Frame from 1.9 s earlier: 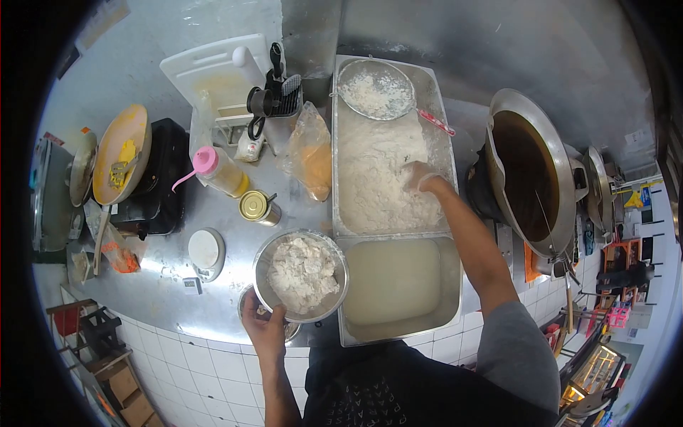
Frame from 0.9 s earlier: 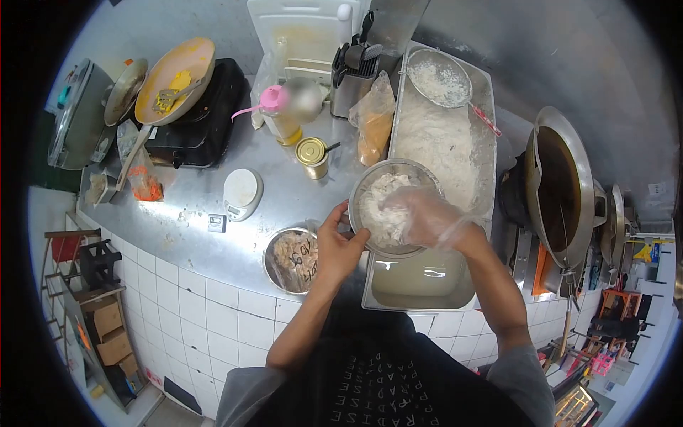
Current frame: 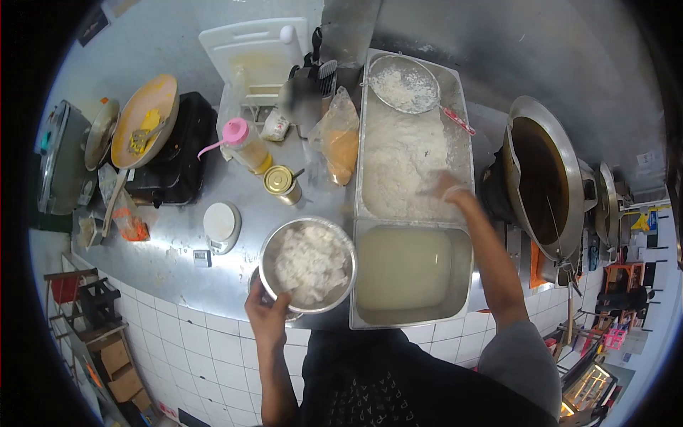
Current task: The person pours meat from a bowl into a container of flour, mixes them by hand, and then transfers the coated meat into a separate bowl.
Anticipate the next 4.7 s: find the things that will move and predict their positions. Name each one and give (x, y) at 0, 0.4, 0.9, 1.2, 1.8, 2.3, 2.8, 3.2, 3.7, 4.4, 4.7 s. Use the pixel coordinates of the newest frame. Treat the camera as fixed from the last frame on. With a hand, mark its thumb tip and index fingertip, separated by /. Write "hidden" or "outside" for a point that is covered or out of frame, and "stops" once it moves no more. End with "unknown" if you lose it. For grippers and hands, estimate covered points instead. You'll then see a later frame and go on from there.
steel bowl of flour-coated meat: (308, 265) (305, 265) (312, 259) (307, 257) (306, 258) (301, 258) (293, 268) (304, 277) (369, 237) (339, 249) (307, 253)
handful of flour-coated meat pieces: hidden hidden (399, 184) (399, 169) (398, 144) (404, 169) (399, 188) (415, 174) (423, 178) (411, 157) (403, 164)
left hand: (288, 297)/(273, 271) (287, 296)/(272, 272) (294, 291)/(275, 264) (290, 288)/(274, 265) (288, 289)/(273, 268) (280, 289)/(266, 266) (272, 297)/(259, 274) (289, 312)/(272, 288) (345, 268)/(323, 244) (316, 280)/(302, 258) (291, 283)/(274, 263)
right hand: (421, 192)/(426, 175) (411, 193)/(409, 176) (396, 191)/(398, 174) (399, 166)/(408, 146) (391, 150)/(397, 137) (400, 179)/(401, 163) (395, 196)/(399, 176) (409, 184)/(410, 170) (415, 204)/(407, 177) (404, 176)/(399, 157) (369, 201)/(368, 179)

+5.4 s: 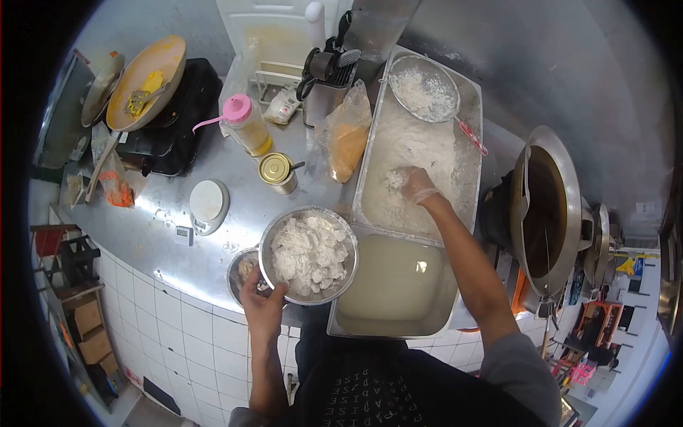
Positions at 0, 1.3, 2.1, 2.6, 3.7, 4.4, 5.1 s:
steel bowl of flour-coated meat: (308, 255) (316, 257) (342, 247) (333, 250) (297, 252) stops
handful of flour-coated meat pieces: (397, 179) (392, 197) (428, 195) (423, 184) hidden hidden (404, 194)
left hand: (284, 285)/(271, 260) (291, 287)/(276, 261) (309, 279)/(296, 255) (307, 283)/(291, 256) (276, 284)/(260, 260) (279, 283)/(263, 259) (277, 290)/(260, 262)
right hand: (393, 189)/(390, 170) (395, 197)/(387, 187) (423, 204)/(416, 189) (420, 200)/(410, 176) (402, 221)/(400, 205) (384, 215)/(385, 194) (396, 198)/(398, 193)

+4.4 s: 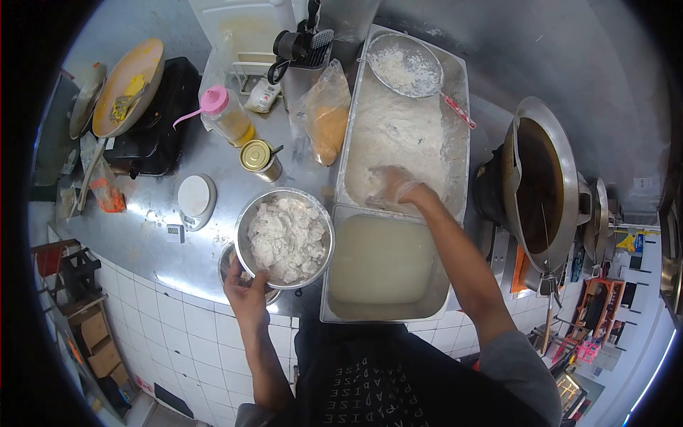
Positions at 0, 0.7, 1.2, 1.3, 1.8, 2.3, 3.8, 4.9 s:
steel bowl of flour-coated meat: (284, 238) (283, 241) (288, 243) (288, 243) (285, 244) (287, 241) (309, 258) (315, 236)
handful of flour-coated meat pieces: hidden (390, 171) (361, 175) (370, 172) (372, 159) (374, 147) (408, 152) (394, 143)
left hand: (265, 270)/(248, 247) (264, 277)/(245, 250) (269, 278)/(250, 251) (267, 278)/(249, 253) (265, 278)/(248, 252) (268, 276)/(251, 250) (289, 294)/(268, 267) (294, 272)/(278, 248)
right hand: (372, 194)/(371, 174) (382, 176)/(384, 171) (363, 183)/(361, 172) (371, 185)/(368, 166) (396, 177)/(390, 148) (377, 155)/(369, 144) (401, 160)/(405, 146) (388, 142)/(382, 134)

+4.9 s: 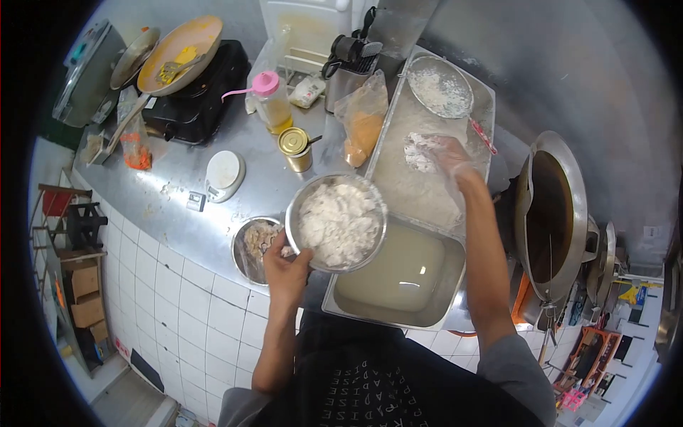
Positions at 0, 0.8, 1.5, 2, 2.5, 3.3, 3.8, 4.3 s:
steel bowl of flour-coated meat: (336, 222) (336, 222) (333, 221) (319, 220) (320, 223) stops
handful of flour-coated meat pieces: (422, 152) (425, 163) (447, 156) hidden hidden hidden hidden (443, 184)
left hand: (310, 251)/(299, 227) (306, 248)/(293, 223) (305, 249)/(294, 224) (292, 245)/(279, 221) (293, 249)/(280, 224) stops
right hand: (417, 150)/(412, 143) (421, 158)/(419, 155) (438, 160)/(444, 152) (438, 183)/(434, 172) (452, 185)/(452, 184) (445, 193)/(441, 182) (432, 199)/(430, 184) (429, 191)/(435, 178)

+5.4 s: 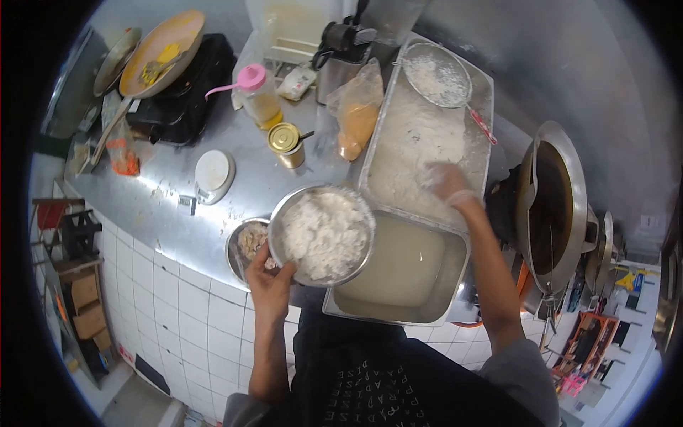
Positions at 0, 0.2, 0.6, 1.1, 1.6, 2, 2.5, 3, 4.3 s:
steel bowl of flour-coated meat: (321, 235) (309, 236) (307, 232) (314, 228) (312, 232) (308, 233) (308, 234) (311, 234) (313, 237)
handful of flour-coated meat pieces: (431, 176) (412, 186) (383, 175) (390, 180) (384, 174) (405, 184) (429, 179) (432, 174) (425, 192)
right hand: (422, 189)/(425, 168) (404, 194)/(408, 178) (387, 190)/(383, 166) (390, 189)/(385, 170) (384, 182)/(381, 167) (409, 189)/(403, 173) (427, 183)/(422, 170) (432, 181)/(428, 168) (421, 201)/(422, 187)

